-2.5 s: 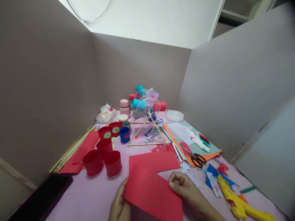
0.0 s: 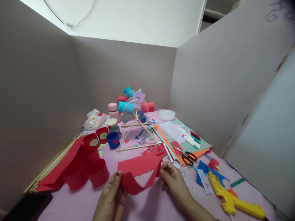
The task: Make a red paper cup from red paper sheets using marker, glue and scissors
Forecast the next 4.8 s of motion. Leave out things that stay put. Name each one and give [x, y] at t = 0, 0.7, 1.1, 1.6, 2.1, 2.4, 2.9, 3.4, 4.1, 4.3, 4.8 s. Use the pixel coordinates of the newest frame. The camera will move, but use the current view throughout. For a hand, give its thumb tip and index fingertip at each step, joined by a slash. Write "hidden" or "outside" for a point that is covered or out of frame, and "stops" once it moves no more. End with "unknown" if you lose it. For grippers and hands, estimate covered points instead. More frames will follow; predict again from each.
red paper strip: [141, 186] [147, 194] [145, 192] [145, 185] [150, 181] [151, 183] [150, 179] [151, 175] [147, 179] [147, 180] [147, 182]
right hand: [159, 167]/[162, 174] [158, 179]/[154, 179] [161, 187]/[150, 186] [155, 182]/[153, 188] [157, 177]/[157, 186] [159, 174]/[161, 188] [158, 178]/[157, 188] [159, 178]/[161, 186] [154, 183]/[155, 192] [154, 180]/[155, 186] [155, 177]/[159, 188]

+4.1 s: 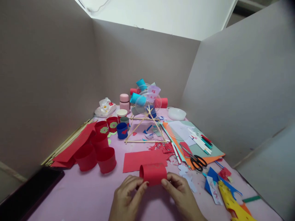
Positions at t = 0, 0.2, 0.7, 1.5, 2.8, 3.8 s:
red paper strip: [154, 174] [154, 175] [153, 177] [154, 177] [154, 185] hidden
yellow hot glue gun: [236, 209] [236, 209] [236, 209] [236, 209] [236, 209] [235, 200]
left hand: [147, 183]/[148, 191] [149, 179]/[149, 188] [151, 182]/[150, 190] [150, 179]/[147, 193] [139, 171]/[143, 169] unknown
right hand: [162, 180]/[161, 188] [163, 177]/[161, 183] [163, 174]/[165, 185] [165, 173]/[168, 185] [168, 187]/[167, 192] [234, 204]/[220, 186]

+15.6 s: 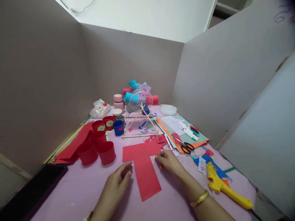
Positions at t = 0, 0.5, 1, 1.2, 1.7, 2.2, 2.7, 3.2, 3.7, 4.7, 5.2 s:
red paper strip: [146, 176] [145, 171] [151, 164] [150, 168] [153, 175] [141, 164] [138, 160] [139, 160] stops
left hand: [131, 171]/[133, 165] [144, 173]/[141, 179] [148, 164]/[146, 172] [146, 168]/[145, 175] [149, 179]/[150, 182] unknown
right hand: [155, 158]/[158, 167] [152, 162]/[157, 169] [158, 149]/[158, 147] [161, 149]/[162, 137] [163, 153]/[157, 151] [148, 164]/[150, 166] [147, 166]/[147, 174] [146, 166]/[153, 173] [147, 163]/[154, 170] [147, 162]/[154, 169] [147, 162]/[154, 167]

